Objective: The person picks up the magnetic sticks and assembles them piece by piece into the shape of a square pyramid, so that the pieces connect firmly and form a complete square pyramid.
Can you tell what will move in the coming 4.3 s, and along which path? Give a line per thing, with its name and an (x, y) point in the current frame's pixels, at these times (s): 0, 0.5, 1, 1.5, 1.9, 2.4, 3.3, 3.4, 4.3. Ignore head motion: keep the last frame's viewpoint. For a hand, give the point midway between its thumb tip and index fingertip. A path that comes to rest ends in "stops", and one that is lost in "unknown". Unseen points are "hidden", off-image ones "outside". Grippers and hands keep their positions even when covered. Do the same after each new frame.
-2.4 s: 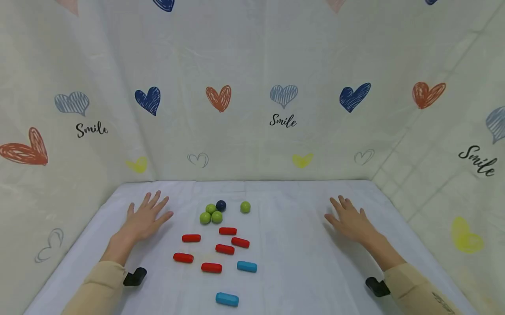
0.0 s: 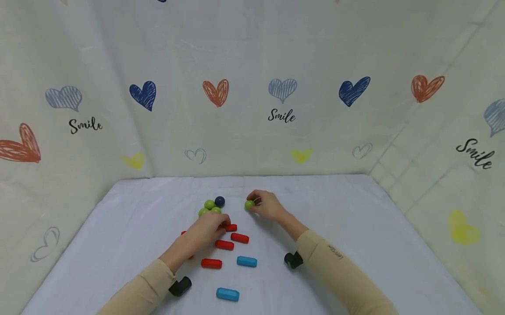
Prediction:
green magnetic ball: (249, 206) (261, 212) (269, 217) (264, 220) (264, 219) (269, 220) stops
red magnetic stick: (230, 227) (233, 226) (241, 222) (248, 219) (251, 220) (254, 220) stops
green magnetic ball: (216, 211) (216, 211) (216, 211) (216, 211) (216, 211) (217, 212) (217, 213) (218, 213) (232, 219)
left hand: (235, 230) (240, 228) (248, 223) (255, 221) (258, 221) (248, 216) (227, 214) (228, 214) (241, 218)
right hand: (255, 205) (267, 212) (275, 217) (270, 219) (269, 219) (273, 219) stops

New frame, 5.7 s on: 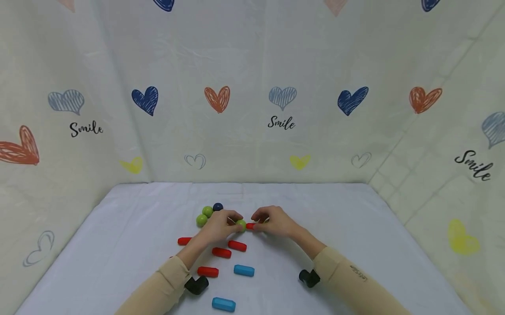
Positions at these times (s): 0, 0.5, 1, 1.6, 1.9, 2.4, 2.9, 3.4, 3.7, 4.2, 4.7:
green magnetic ball: hidden hidden (276, 239) (278, 243) (277, 246) (273, 249) stops
red magnetic stick: (252, 227) (254, 227) (263, 227) (267, 229) (268, 232) stops
green magnetic ball: (241, 225) (244, 225) (254, 220) (259, 221) (261, 222) stops
red magnetic stick: (238, 246) (238, 246) (239, 246) (239, 240) (243, 233) (248, 226) (251, 224) stops
left hand: (249, 224) (246, 227) (247, 245) (248, 241) (251, 234) (257, 228) (259, 225) (255, 221) (247, 216) (227, 209) (211, 212)
right hand: (259, 225) (260, 225) (264, 222) (269, 224) stops

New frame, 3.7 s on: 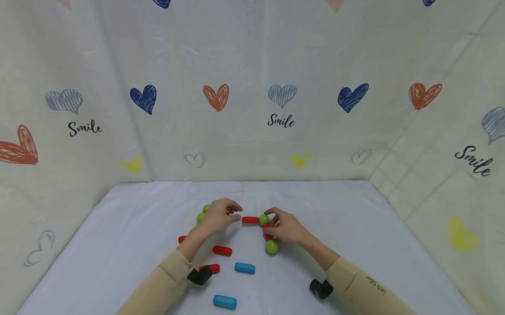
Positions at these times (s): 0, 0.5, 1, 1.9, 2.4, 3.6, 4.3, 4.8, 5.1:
green magnetic ball: (200, 219) (200, 219) (200, 219) (208, 222) (222, 222) (236, 221) (238, 220) (240, 219) (246, 214)
left hand: (248, 214) (228, 207) (212, 211) (217, 221) (232, 221) (247, 221) (247, 219) (238, 226) (232, 243)

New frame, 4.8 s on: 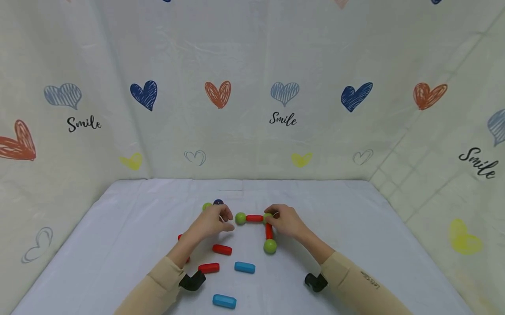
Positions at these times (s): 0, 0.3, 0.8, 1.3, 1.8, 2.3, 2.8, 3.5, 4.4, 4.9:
green magnetic ball: (270, 246) (268, 248) (259, 246) (252, 243) (250, 244) (244, 242) (242, 242) stops
red magnetic stick: (269, 231) (271, 232) (269, 235) (266, 237) (264, 239) (259, 240) stops
green magnetic ball: (267, 218) (273, 219) (277, 224) (279, 233) (278, 236) (275, 240) (272, 241) stops
red magnetic stick: (254, 219) (260, 217) (267, 217) (271, 221) (271, 222) (271, 224) stops
green magnetic ball: (241, 218) (246, 213) (256, 210) (265, 210) (266, 212) stops
red magnetic stick: (223, 249) (223, 249) (224, 250) (226, 247) (229, 240) (238, 229) (246, 219) (253, 216) stops
left hand: (239, 225) (233, 242) (231, 250) (231, 248) (234, 242) (244, 231) (253, 222) (259, 217) (248, 204) (227, 196)
right hand: (271, 217) (277, 219) (283, 225) (282, 219) (277, 216) (276, 219) stops

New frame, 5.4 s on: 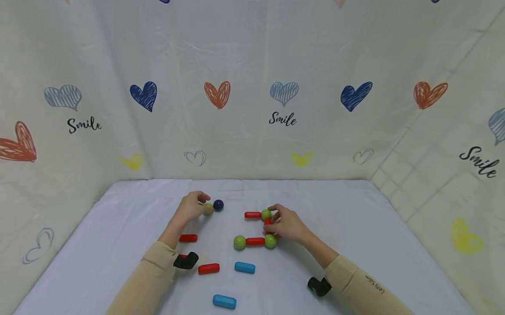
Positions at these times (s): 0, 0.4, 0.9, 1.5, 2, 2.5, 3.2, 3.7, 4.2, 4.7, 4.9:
green magnetic ball: (208, 208) (209, 209) (214, 212) (230, 215) (237, 214) stops
blue magnetic stick: (245, 267) (245, 267) (245, 267) (245, 267) (245, 267) (245, 267) (245, 267) (245, 267) (247, 269) (246, 265) (246, 253)
left hand: (216, 205) (217, 208) (222, 212) (238, 215) (245, 214) (247, 214) (247, 225) (257, 256) (260, 274) (257, 270) (255, 256)

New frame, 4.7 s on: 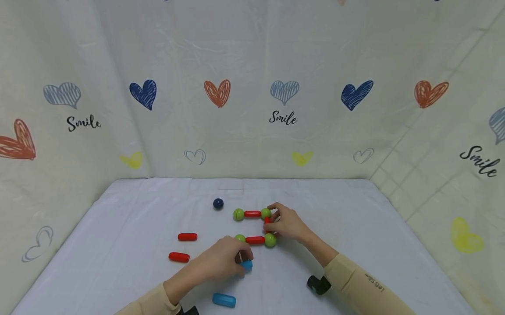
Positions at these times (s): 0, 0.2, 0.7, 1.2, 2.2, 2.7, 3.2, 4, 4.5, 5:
blue magnetic stick: (246, 264) (246, 252) (240, 226) stops
red magnetic stick: (210, 267) (210, 267) (210, 267) (210, 267) (210, 267) (210, 267) (210, 267) (211, 266) (217, 244) (223, 226)
left hand: (257, 268) (255, 255) (247, 222) (244, 220) (241, 219) (233, 237) (222, 259) (223, 268) (230, 243) (234, 224)

